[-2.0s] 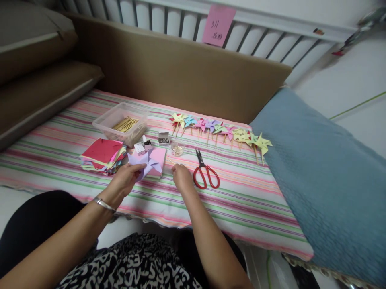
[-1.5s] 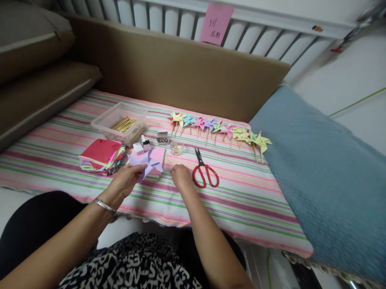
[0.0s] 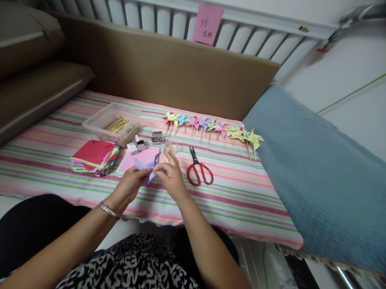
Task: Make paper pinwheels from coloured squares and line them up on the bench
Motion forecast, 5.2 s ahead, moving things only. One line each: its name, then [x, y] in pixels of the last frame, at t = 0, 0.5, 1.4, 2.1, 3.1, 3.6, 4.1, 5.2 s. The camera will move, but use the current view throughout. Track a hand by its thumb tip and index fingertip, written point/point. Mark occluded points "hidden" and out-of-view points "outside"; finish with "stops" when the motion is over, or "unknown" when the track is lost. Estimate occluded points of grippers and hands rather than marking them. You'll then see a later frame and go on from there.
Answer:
purple paper pinwheel: [148, 168] [148, 169] [149, 169] [151, 170] [153, 170] [153, 170] [142, 168] [154, 178]
thin wooden stick: hidden hidden hidden hidden hidden hidden [170, 161] [155, 170]
left hand: [154, 168]/[152, 166] [154, 169]/[155, 166] [154, 171]/[155, 168] [155, 171]/[156, 167] [159, 172]/[159, 167] [158, 172]/[159, 166] [147, 168]/[146, 166] [147, 175]/[154, 174]
right hand: [155, 171]/[153, 171] [156, 171]/[154, 170] [157, 172]/[153, 172] [156, 172]/[157, 174] [158, 171]/[160, 173] [158, 171]/[160, 171] [174, 162]/[171, 160] [158, 171]/[156, 172]

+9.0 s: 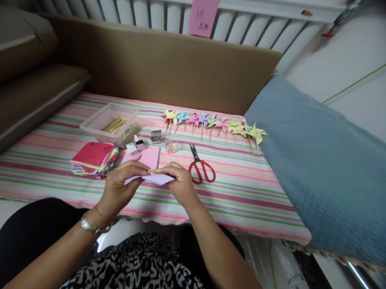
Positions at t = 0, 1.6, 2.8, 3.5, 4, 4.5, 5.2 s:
purple paper pinwheel: [154, 177] [152, 171] [218, 127] [242, 124] [240, 126] [237, 128] [237, 128]
thin wooden stick: [154, 171] hidden [218, 143] [241, 134] [240, 136] [239, 137] hidden
left hand: [145, 174]/[150, 176] [146, 168]/[146, 169] unknown
right hand: [158, 176]/[151, 171] [158, 176]/[153, 170] [217, 149]/[213, 151] [239, 139]/[243, 140] unknown

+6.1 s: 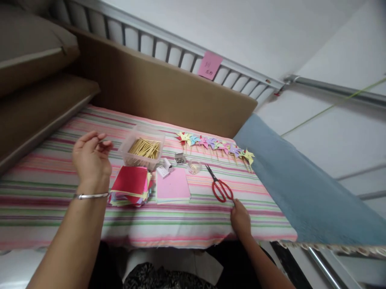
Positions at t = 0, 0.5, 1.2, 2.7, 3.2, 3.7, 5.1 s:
red paper square: [130, 180] [130, 180] [132, 181] [159, 172] [152, 162] [158, 169] [165, 178]
red-handled scissors: [219, 185] [219, 185] [219, 185] [219, 185] [214, 181] hidden [190, 229]
left hand: [104, 141]/[97, 136] [121, 168]/[121, 166] [125, 179]/[128, 176] [163, 172]/[162, 168] [154, 162]/[154, 158] [158, 168]/[157, 165] [167, 178]/[167, 173]
right hand: [234, 208]/[232, 200] [169, 195]/[166, 191] [144, 176]/[145, 174] [174, 170]/[175, 171] [218, 189]/[217, 182] unknown

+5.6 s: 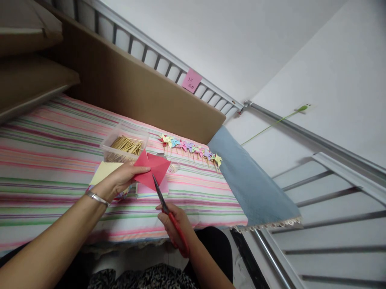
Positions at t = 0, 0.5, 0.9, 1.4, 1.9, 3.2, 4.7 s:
red paper square: [151, 170] [151, 170] [146, 167] [155, 191] [164, 176] [152, 177] [149, 177]
red-handled scissors: [168, 214] [168, 214] [168, 221] [182, 184] [187, 179] [174, 217] [175, 222]
left hand: [153, 169]/[152, 166] [153, 170]/[152, 166] [148, 166]/[146, 164] [159, 193]/[158, 191] [165, 176]/[166, 172] [155, 176]/[156, 170] [153, 176]/[152, 174]
right hand: [157, 215]/[156, 210] [156, 216]/[156, 213] [165, 232]/[159, 218] [171, 188]/[173, 176] [176, 178]/[180, 170] [164, 220]/[162, 216] [171, 230]/[165, 222]

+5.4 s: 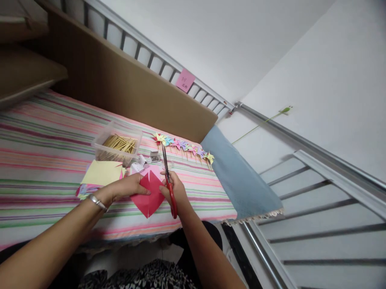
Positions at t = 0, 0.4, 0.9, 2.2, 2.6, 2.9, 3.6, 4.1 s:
red paper square: [149, 193] [160, 178] [144, 169] [146, 174] [146, 173] [147, 174] [152, 194] [160, 180]
red-handled scissors: [169, 181] [183, 179] [174, 198] [168, 211] [168, 211] [168, 212] [178, 189] [178, 182]
left hand: [153, 195]/[152, 193] [159, 177]/[162, 174] [148, 169]/[147, 167] [149, 174]/[149, 170] [150, 174]/[149, 171] [149, 174]/[147, 173] [153, 194]/[151, 194] [156, 175]/[156, 176]
right hand: [161, 187]/[161, 174] [174, 178]/[179, 171] [164, 202]/[164, 189] [158, 214]/[156, 212] [158, 215]/[157, 214] [158, 218]/[158, 213] [167, 192]/[169, 177] [170, 181]/[174, 174]

